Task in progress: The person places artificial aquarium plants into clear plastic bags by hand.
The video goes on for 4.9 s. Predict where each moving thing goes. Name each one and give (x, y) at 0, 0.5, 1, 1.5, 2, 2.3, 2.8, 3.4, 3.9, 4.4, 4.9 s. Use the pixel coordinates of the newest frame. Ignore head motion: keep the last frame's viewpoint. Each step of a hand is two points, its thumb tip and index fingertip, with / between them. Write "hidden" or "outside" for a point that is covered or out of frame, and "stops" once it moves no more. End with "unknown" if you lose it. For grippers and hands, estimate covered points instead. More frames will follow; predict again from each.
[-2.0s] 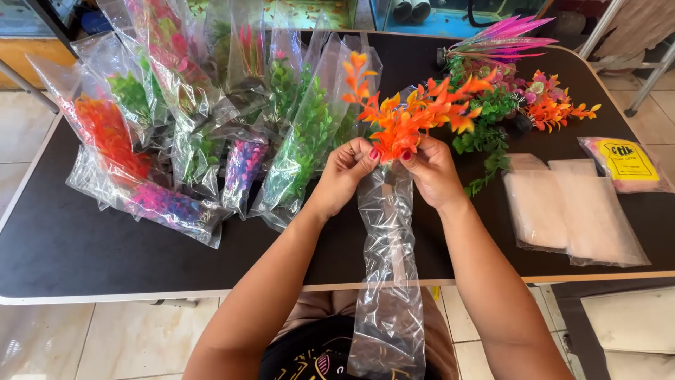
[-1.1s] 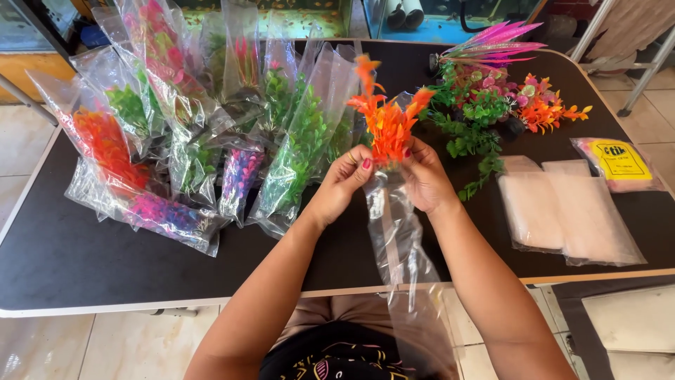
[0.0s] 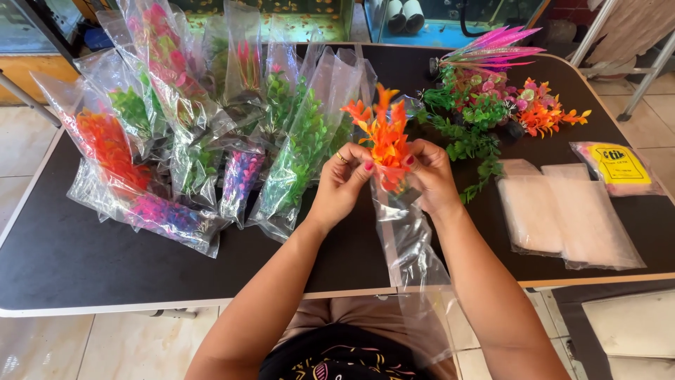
orange artificial plant: (387, 142) (386, 141) (389, 141) (391, 149) (384, 166) (392, 160) (376, 164) (368, 167) (378, 171) (371, 190) (367, 193)
long clear plastic bag: (411, 264) (399, 258) (426, 260) (420, 258) (400, 261) (415, 254) (369, 258) (358, 253) (382, 260) (353, 261) (340, 255)
left hand: (381, 164)/(378, 165) (368, 158)/(362, 164) (382, 172)/(369, 165) (378, 165)/(372, 167) (368, 156)/(368, 172) (373, 162)/(368, 162) (362, 153)/(363, 154) (354, 149)/(354, 149) (376, 167)/(371, 165) (366, 161)/(363, 163) (375, 175)/(368, 168)
right hand: (403, 156)/(407, 163) (399, 154)/(403, 159) (413, 152)/(414, 157) (415, 150)/(417, 155) (399, 144)/(399, 150) (413, 138)/(411, 141) (393, 163)/(401, 150) (374, 177)/(376, 146) (387, 155)/(389, 156) (382, 183)/(388, 173) (384, 201)/(381, 172)

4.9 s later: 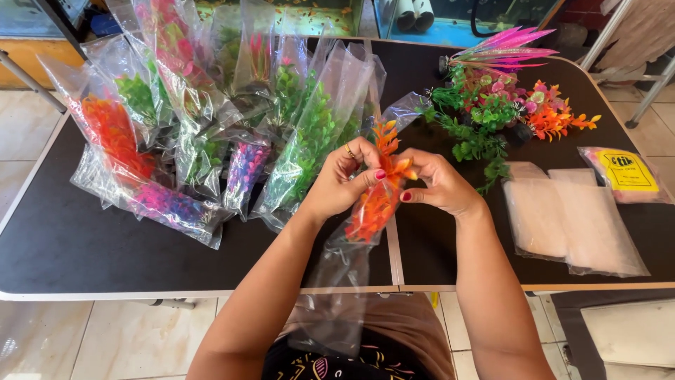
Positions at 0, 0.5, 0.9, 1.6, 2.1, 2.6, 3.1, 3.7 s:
orange artificial plant: (378, 192) (378, 208) (391, 173) (406, 168) (383, 146) (378, 172) (379, 190) (384, 214)
long clear plastic bag: (348, 253) (344, 258) (360, 234) (386, 205) (389, 204) (390, 206) (386, 221) (386, 220)
left hand: (387, 174)/(380, 166) (391, 184)/(386, 174) (393, 174)/(382, 133) (405, 229)/(410, 198) (366, 151)/(365, 136) (355, 140)/(354, 142) (370, 153)/(360, 155) (364, 138)/(363, 149)
right hand: (395, 201)/(392, 172) (388, 219)/(402, 209) (411, 159)/(412, 146) (458, 135)/(462, 123) (392, 173)/(387, 151) (386, 197)/(374, 167) (380, 204)/(373, 188) (385, 188)/(372, 171)

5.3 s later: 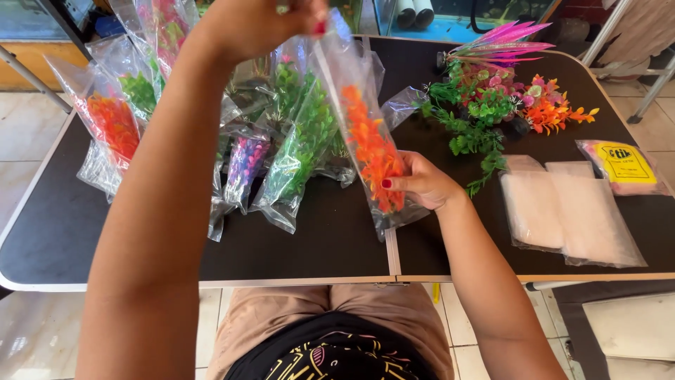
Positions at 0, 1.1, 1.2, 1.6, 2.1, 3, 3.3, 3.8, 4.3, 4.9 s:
orange artificial plant: (373, 156) (369, 160) (380, 143) (379, 145) (364, 216) (270, 56) (282, 65) (276, 54) (280, 75) (280, 75)
long clear plastic bag: (363, 129) (363, 141) (379, 114) (380, 118) (376, 197) (270, 46) (281, 47) (273, 39) (280, 55) (280, 55)
right hand: (382, 185)/(372, 170) (372, 192)/(363, 154) (371, 178)/(370, 143) (367, 164)/(372, 148) (431, 119)/(415, 115) (372, 177)/(368, 177) (372, 177)/(368, 179) (371, 174)/(369, 180) (371, 175)/(368, 178) (469, 159)/(466, 148)

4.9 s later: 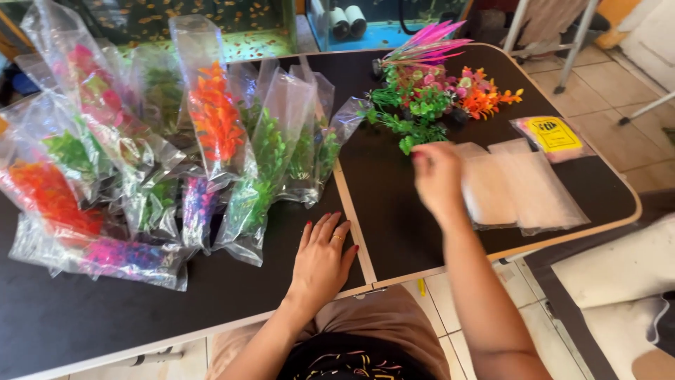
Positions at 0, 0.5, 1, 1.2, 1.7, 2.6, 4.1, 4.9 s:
long clear plastic bag: hidden (540, 181) (547, 173) (570, 152) (431, 168) (304, 155) (316, 216) (338, 240)
left hand: (355, 248)/(348, 224) (357, 246)/(349, 223) (356, 246)/(349, 222) (356, 246)/(349, 222) (369, 247)/(358, 199) (257, 143)/(257, 154) (329, 167)/(311, 173) (317, 161)/(312, 171)
right hand: (418, 160)/(413, 150) (525, 188)/(533, 190) (556, 169)/(554, 164) (585, 140)/(587, 146) (437, 146)/(450, 150) (350, 158)/(349, 163) (385, 126)/(317, 143) (329, 165)/(330, 168)

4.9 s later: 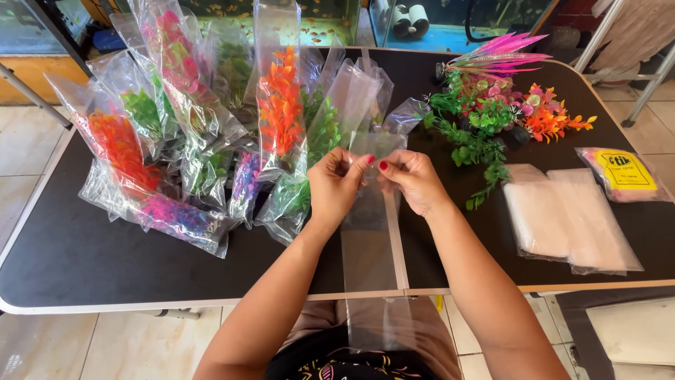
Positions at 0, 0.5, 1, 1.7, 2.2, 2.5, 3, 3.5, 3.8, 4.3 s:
long clear plastic bag: (377, 239) (374, 235) (375, 238) (377, 240) (381, 241) (392, 240) (391, 231) (382, 231) (376, 222) (370, 207)
green round-leaf artificial plant: (472, 148) (472, 148) (469, 133) (441, 123) (339, 128) (343, 114) (441, 136) (476, 137) (479, 160) (508, 157)
left hand: (371, 157)/(364, 165) (369, 160)/(367, 162) (374, 164)/(373, 165) (374, 171)/(382, 162) (377, 165)/(374, 164) (369, 161)/(367, 159) (383, 172)/(375, 146) (371, 160)/(341, 123) (378, 170)/(345, 126) (389, 183)/(376, 193)
right hand: (380, 162)/(380, 166) (447, 136)/(436, 126) (481, 143)/(477, 133) (456, 126)/(463, 116) (405, 151)/(430, 147) (374, 169)/(377, 159) (395, 145)/(398, 130) (391, 157)/(399, 141) (387, 157)/(397, 145) (413, 139)/(419, 141)

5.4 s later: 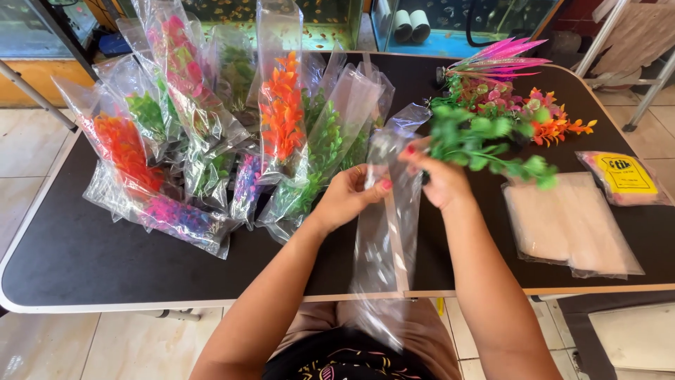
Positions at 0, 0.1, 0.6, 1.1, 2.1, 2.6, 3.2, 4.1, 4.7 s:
long clear plastic bag: (385, 234) (388, 246) (361, 250) (353, 253) (352, 255) (349, 257) (347, 262) (362, 270) (355, 272)
green round-leaf artificial plant: (469, 142) (459, 144) (456, 136) (488, 121) (444, 129) (422, 135) (404, 129) (369, 132) (381, 137)
left hand: (392, 184)/(387, 178) (392, 188)/(385, 182) (380, 172)/(374, 168) (386, 181)/(373, 171) (385, 176)/(379, 161) (380, 176)/(380, 158) (381, 176)/(377, 162) (379, 172)/(365, 173) (371, 162)/(358, 172)
right hand: (409, 148)/(419, 145) (395, 158)/(402, 153) (411, 149)/(414, 130) (431, 140)/(434, 129) (391, 164)/(399, 158) (391, 167)/(395, 157) (385, 181)/(391, 143) (395, 154)/(408, 127) (393, 168)/(401, 128)

